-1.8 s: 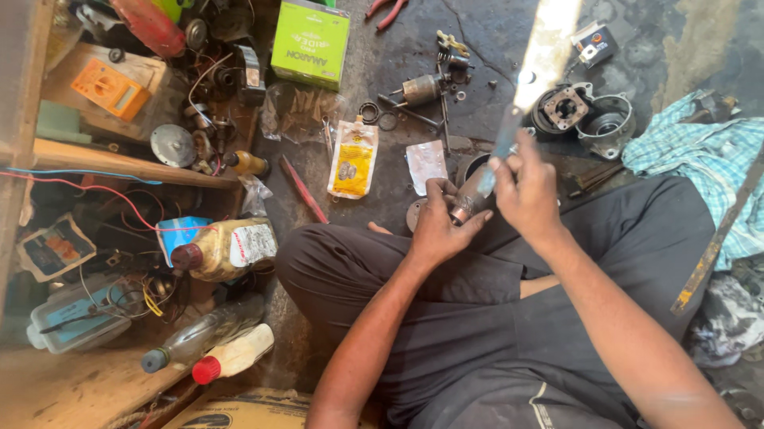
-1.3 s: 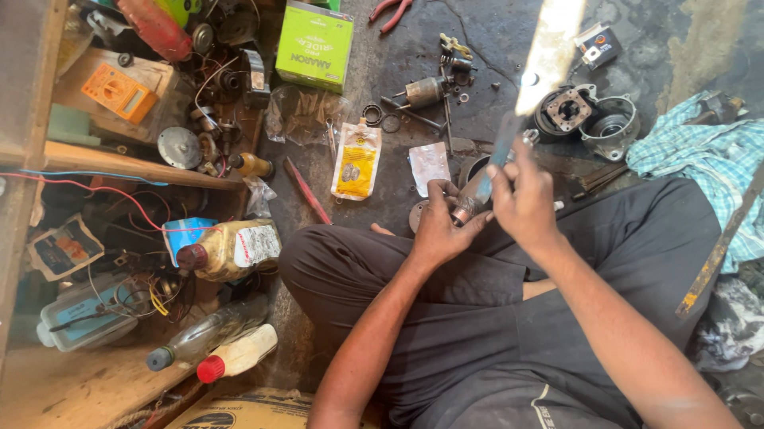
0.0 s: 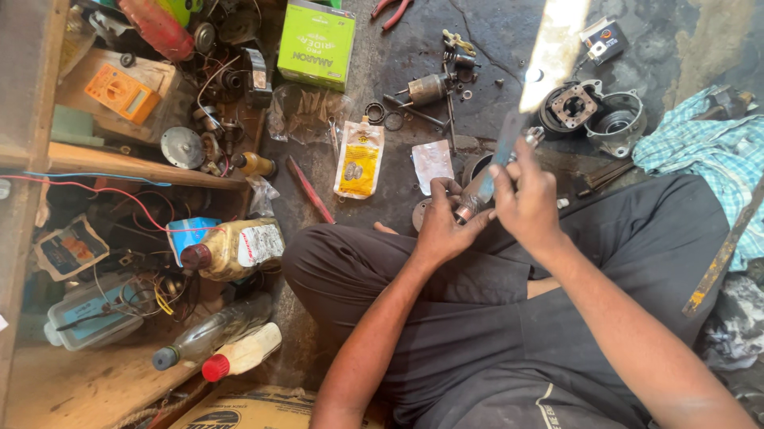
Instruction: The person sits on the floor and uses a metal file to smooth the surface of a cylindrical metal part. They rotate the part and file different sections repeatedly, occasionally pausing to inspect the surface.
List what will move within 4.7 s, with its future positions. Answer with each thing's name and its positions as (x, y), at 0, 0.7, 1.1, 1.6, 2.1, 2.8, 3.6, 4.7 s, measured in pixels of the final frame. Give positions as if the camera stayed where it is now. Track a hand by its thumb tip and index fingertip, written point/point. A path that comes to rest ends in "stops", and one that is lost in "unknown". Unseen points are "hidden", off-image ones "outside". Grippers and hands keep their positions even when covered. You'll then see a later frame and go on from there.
flat blue metal file blade: (501, 155) (504, 155) (512, 144) (503, 150) (509, 151) (515, 147) (512, 150) (496, 154)

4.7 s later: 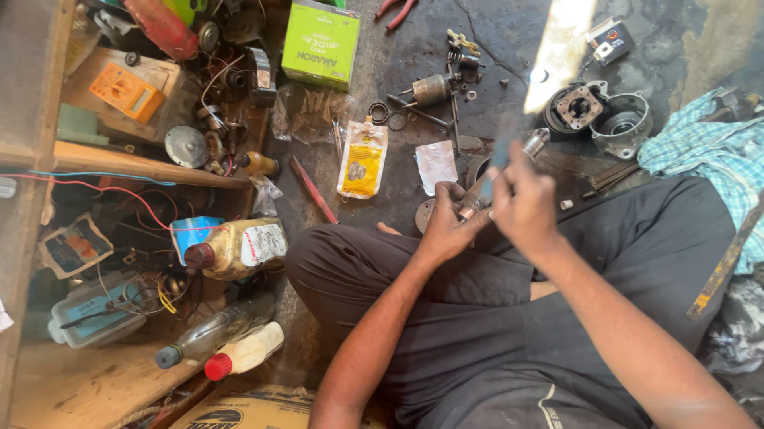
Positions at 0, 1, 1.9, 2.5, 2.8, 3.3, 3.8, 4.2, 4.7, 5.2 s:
flat blue metal file blade: (499, 155) (522, 135) (510, 149) (497, 157) (500, 157) (511, 154) (525, 142) (502, 151) (502, 154) (510, 155)
left hand: (492, 212)/(461, 194) (492, 209)/(462, 193) (495, 217)/(461, 194) (497, 217)/(461, 193) (497, 215)/(461, 193) (499, 216)/(466, 194) (500, 214)/(467, 194) (497, 210)/(472, 195) stops

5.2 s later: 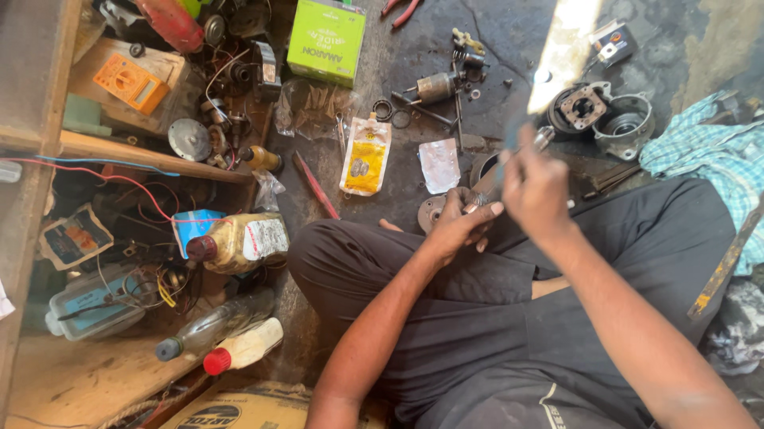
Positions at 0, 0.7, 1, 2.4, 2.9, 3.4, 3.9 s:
flat blue metal file blade: (509, 153) (518, 161) (608, 179) (541, 142) (531, 138) (526, 150) (513, 153)
left hand: (495, 208)/(474, 198) (502, 211)/(474, 197) (500, 212)/(460, 191) stops
right hand: (506, 154)/(519, 126) (524, 168)/(532, 155) (596, 170)/(613, 165) (592, 97)/(549, 124) (579, 97)/(538, 122) (579, 90)/(541, 118) (565, 99)/(531, 126)

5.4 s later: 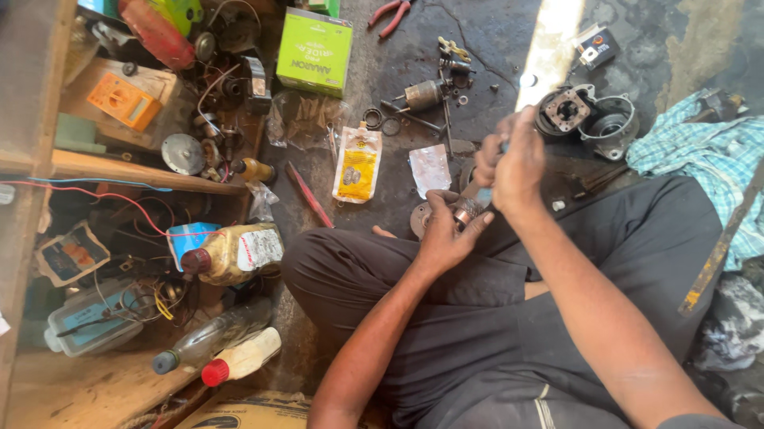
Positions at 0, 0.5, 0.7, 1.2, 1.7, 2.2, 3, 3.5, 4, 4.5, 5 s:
flat blue metal file blade: (499, 161) (517, 147) (516, 145) (508, 146) (493, 159) (492, 161) (512, 142) (500, 147) (491, 160) (494, 160) (507, 148)
right hand: (551, 103)/(516, 126) (555, 99)/(521, 127) (546, 100)/(513, 126) (539, 95)/(509, 125) (538, 98)/(510, 127) (533, 100)/(505, 130) (544, 92)/(514, 122) (524, 97)/(501, 127) (529, 99)/(505, 129) stops

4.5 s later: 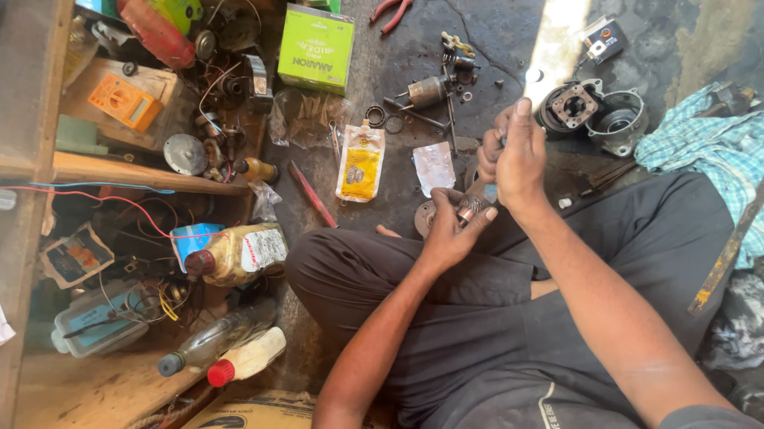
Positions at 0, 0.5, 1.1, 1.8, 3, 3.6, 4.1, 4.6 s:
flat blue metal file blade: (500, 157) (514, 145) (497, 158) (499, 155) (515, 143) (516, 135) (500, 155) (497, 161)
right hand: (543, 94)/(514, 123) (540, 91)/(514, 123) (526, 91)/(504, 126) (523, 93)/(501, 128) (540, 94)/(511, 127) (539, 91)/(514, 119) (527, 89)/(506, 122) (528, 88)/(505, 119)

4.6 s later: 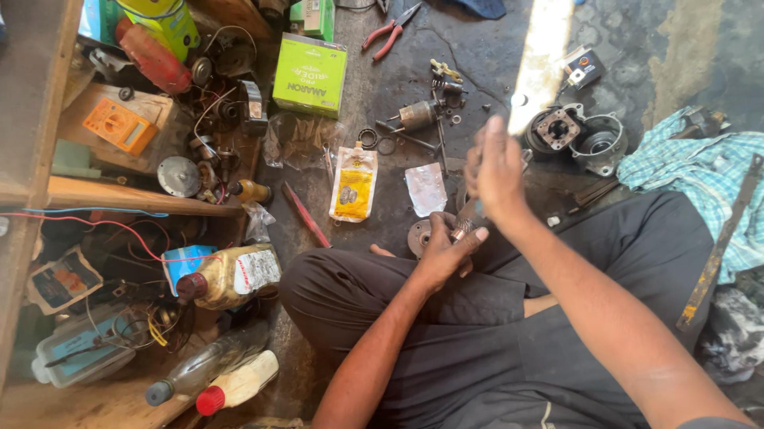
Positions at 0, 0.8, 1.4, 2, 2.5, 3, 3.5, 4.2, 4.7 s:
flat blue metal file blade: (483, 179) (486, 172) (486, 177) (515, 154) (512, 151) (476, 178) (476, 183) (483, 175) (498, 163)
right hand: (510, 110)/(490, 138) (509, 111)/(488, 141) (514, 108)/(494, 138) (550, 97)/(521, 126) (551, 99)/(523, 128) (505, 117)/(484, 146) (503, 115)/(484, 142) (500, 113)/(483, 142) (511, 110)/(492, 144)

